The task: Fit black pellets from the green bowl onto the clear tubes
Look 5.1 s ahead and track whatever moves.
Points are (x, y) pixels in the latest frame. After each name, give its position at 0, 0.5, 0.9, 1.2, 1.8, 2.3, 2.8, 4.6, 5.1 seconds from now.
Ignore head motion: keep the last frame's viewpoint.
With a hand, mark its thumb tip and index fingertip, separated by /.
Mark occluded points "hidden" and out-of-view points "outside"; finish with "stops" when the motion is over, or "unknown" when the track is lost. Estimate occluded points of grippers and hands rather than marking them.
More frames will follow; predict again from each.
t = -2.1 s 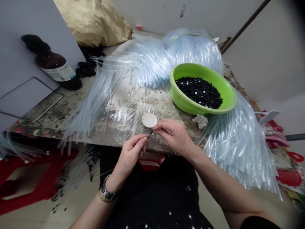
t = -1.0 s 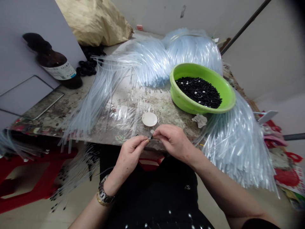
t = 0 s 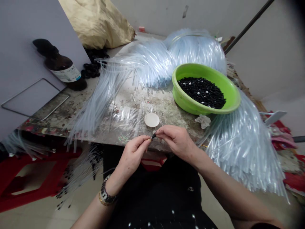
clear plastic tube: (108, 170) (109, 170) (110, 169) (110, 169) (110, 170) (111, 169) (111, 169) outside (261, 101)
small black pellet: (154, 135) (156, 137) (156, 139) (156, 140) (158, 137) (158, 138) (159, 140) outside (244, 80)
left hand: (151, 140)/(152, 145) (152, 141)/(154, 149) (153, 142)/(153, 150) (153, 141)/(153, 149) (155, 140)/(155, 148) (156, 141)/(156, 149) (157, 142)/(155, 150) (167, 141)/(160, 135) unknown
right hand: (158, 135)/(156, 137) (159, 137)/(159, 141) (161, 138)/(160, 143) (162, 139)/(160, 144) (161, 136)/(159, 139) (162, 138)/(159, 139) (162, 139)/(161, 143) outside (254, 91)/(250, 93)

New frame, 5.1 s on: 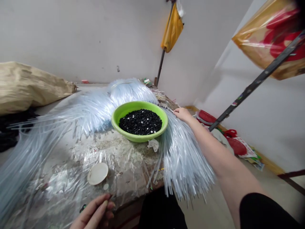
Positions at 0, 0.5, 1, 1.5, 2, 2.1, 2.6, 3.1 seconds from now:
right hand: (173, 113)/(173, 113) (173, 115)/(172, 115) (167, 114)/(165, 112) (143, 179)/(139, 177) (135, 192)/(131, 194) (134, 193)/(129, 196) (132, 198)/(127, 203) (128, 203)/(122, 208)

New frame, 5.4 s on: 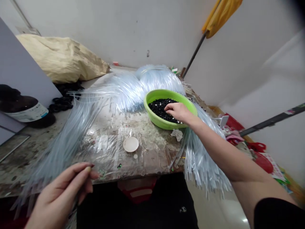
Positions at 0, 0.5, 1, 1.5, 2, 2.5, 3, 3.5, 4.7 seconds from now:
clear plastic tube: hidden hidden hidden hidden (132, 164) (79, 222) stops
small black pellet: hidden hidden (164, 116) (162, 121) (138, 164) (134, 166) (134, 167) (138, 148) (132, 166)
right hand: (167, 112)/(163, 112) (162, 116)/(162, 114) (163, 118)/(164, 117) (163, 122)/(163, 121) (139, 164)/(140, 165) (137, 167)/(136, 169) (137, 167)/(135, 171) (140, 148)/(139, 150) (135, 166)/(134, 170)

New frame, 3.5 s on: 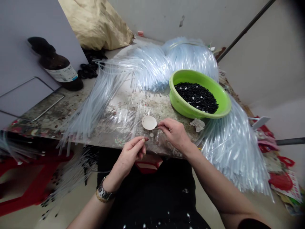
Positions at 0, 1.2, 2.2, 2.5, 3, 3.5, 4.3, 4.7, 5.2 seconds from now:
small black pellet: (157, 126) (149, 141) (154, 120) (151, 124) (152, 122) (152, 129) (151, 138) (152, 141) (151, 144)
left hand: (146, 140)/(149, 140) (149, 140)/(148, 146) (146, 143)/(146, 141) (145, 142)/(143, 144) (144, 141)/(143, 144) (145, 140)/(146, 141) (148, 143)/(150, 146) (148, 145)/(150, 149) (148, 148)/(150, 152)
right hand: (159, 127)/(158, 129) (152, 142)/(151, 145) (156, 122)/(157, 124) (154, 125)/(154, 127) (154, 121)/(152, 124) (155, 128)/(153, 131) (154, 137)/(153, 140) (155, 140)/(155, 144) (156, 143)/(155, 147)

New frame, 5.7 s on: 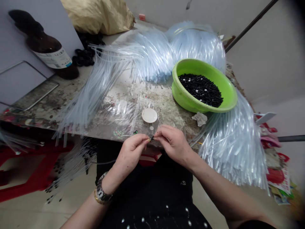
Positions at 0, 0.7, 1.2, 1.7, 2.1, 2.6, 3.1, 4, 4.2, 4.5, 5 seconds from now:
clear plastic tube: (104, 163) (105, 163) (105, 163) (106, 164) (107, 163) (144, 154) (190, 147) (256, 102) (244, 104) hidden hidden
small black pellet: (152, 138) (152, 136) (153, 140) (152, 141) (152, 139) (143, 101) (175, 85) (244, 80) hidden hidden hidden
left hand: (149, 140)/(149, 149) (149, 139)/(149, 147) (149, 140)/(148, 150) (149, 140)/(148, 150) (150, 140)/(148, 149) (148, 112)/(148, 113) (183, 110)/(178, 107) unknown
right hand: (157, 136)/(156, 141) (158, 135)/(155, 136) (158, 138)/(157, 144) (159, 140)/(157, 146) (157, 139)/(156, 144) (138, 167)/(136, 165) (188, 163)/(187, 163) (258, 90)/(253, 91) (244, 93)/(239, 94) (246, 93)/(244, 92) (205, 123)/(208, 126)

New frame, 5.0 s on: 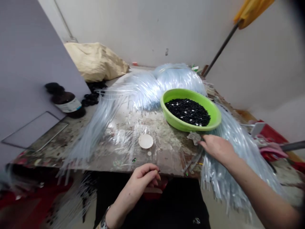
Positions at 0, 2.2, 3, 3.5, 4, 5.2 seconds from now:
clear plastic tube: hidden (73, 147) (95, 173) (96, 185) hidden (141, 161)
left hand: (159, 171)/(159, 173) (73, 132)/(73, 135) (55, 148)/(64, 146) unknown

